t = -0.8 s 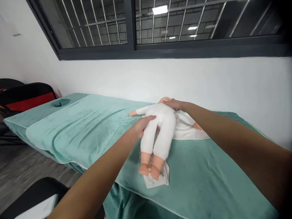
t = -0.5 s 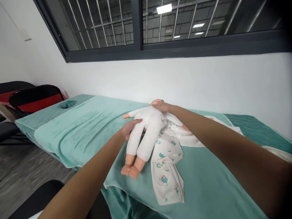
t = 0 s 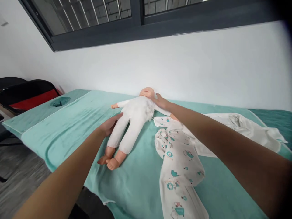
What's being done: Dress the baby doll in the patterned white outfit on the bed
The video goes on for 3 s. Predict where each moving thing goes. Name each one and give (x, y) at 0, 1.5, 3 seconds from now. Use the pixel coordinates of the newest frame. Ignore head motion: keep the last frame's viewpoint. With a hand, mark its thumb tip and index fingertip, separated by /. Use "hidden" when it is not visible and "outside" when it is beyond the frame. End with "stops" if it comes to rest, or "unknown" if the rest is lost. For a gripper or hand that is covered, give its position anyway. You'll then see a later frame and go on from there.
baby doll with white cloth body: (137, 111) (144, 115) (144, 115)
white baby clothes with teal prints: (179, 161) outside hidden
left hand: (125, 113)/(129, 120) (286, 155)/(278, 129) unknown
right hand: (155, 97)/(160, 96) outside unknown

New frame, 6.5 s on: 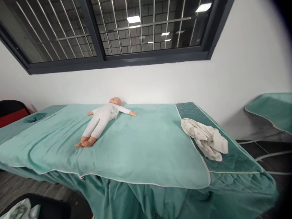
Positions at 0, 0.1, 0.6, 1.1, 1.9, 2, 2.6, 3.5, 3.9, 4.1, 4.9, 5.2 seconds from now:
white patterned baby shirt: (200, 137) (200, 137) (200, 137) (186, 134) (159, 134) (156, 133) (147, 132) (146, 133) (145, 133) (145, 132) (147, 118) (149, 118)
white patterned baby pants: (212, 137) (212, 137) (212, 137) (184, 119) (164, 120) (171, 117) (185, 128) (199, 129) (200, 133) (209, 140) stops

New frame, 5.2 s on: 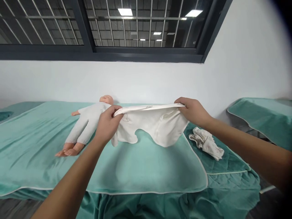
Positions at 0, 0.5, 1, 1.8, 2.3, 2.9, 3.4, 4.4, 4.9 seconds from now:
white patterned baby shirt: (150, 122) (149, 137) (147, 139) (146, 127) (146, 126) (145, 128) (146, 128) (142, 128) (142, 128)
left hand: (123, 112)/(125, 111) (127, 115)/(126, 117) (140, 130)/(138, 125) (140, 117)/(136, 109) (140, 116)/(137, 108) (140, 118)/(137, 114) (141, 118)/(137, 114) (114, 128)/(112, 122) (108, 119)/(109, 119)
right hand: (180, 107)/(174, 107) (174, 112)/(169, 114) (152, 130)/(154, 126) (150, 117)/(155, 110) (150, 116)/(155, 108) (148, 117)/(154, 113) (146, 119)/(146, 115) stops

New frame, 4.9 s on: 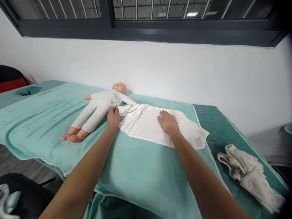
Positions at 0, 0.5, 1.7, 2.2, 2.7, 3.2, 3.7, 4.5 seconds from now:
baby doll with white cloth body: (103, 102) (103, 102) (103, 102) (103, 102) (101, 102) (100, 72) (159, 112) (160, 115)
left hand: (117, 109)/(118, 109) (128, 114)/(130, 110) (126, 112)/(127, 111) (94, 106)/(93, 101) (92, 103)/(97, 108) (80, 74)/(93, 80) (150, 116)/(152, 114) (152, 118)/(152, 119)
right hand: (160, 117)/(161, 112) (160, 117)/(161, 112) (160, 117)/(160, 113) (137, 98)/(142, 92) unknown

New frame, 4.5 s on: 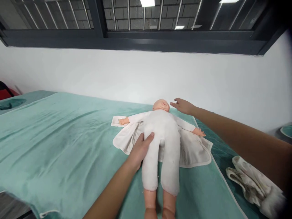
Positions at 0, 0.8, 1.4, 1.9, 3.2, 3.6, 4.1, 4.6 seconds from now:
baby doll with white cloth body: (161, 129) (159, 134) (160, 136) (160, 137) (162, 129) (162, 129) (160, 127) (159, 126)
white patterned baby shirt: (187, 148) (135, 142) (134, 139) (135, 139) (137, 139) (137, 139) (137, 139) (138, 134)
left hand: (151, 133)/(152, 133) (132, 123)/(132, 122) (128, 123)/(127, 121) (125, 120)/(125, 122) (133, 121)/(132, 123) (134, 122)/(133, 122) (138, 119)/(137, 121) (150, 110)/(148, 114)
right hand: (170, 103)/(173, 100) (136, 121)/(138, 117) (133, 119)/(138, 118) (139, 122)/(143, 121) (184, 121)/(182, 120) (183, 122)/(181, 120) (181, 121)/(178, 118) (185, 120)/(179, 116)

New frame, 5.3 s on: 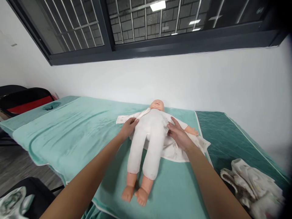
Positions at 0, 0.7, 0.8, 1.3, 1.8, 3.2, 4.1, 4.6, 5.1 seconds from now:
white patterned baby shirt: (137, 122) (145, 118) (146, 134) (145, 132) (145, 132) hidden (169, 130) (163, 128) (161, 122)
left hand: (138, 119)/(138, 121) (156, 123)/(157, 125) (151, 120)/(154, 120) (164, 111)/(163, 110) (183, 126)/(187, 125) (176, 123)/(178, 120) unknown
right hand: (168, 125)/(170, 116) (167, 123)/(170, 115) (167, 123)/(170, 115) (165, 124)/(169, 116) (164, 126)/(161, 120) unknown

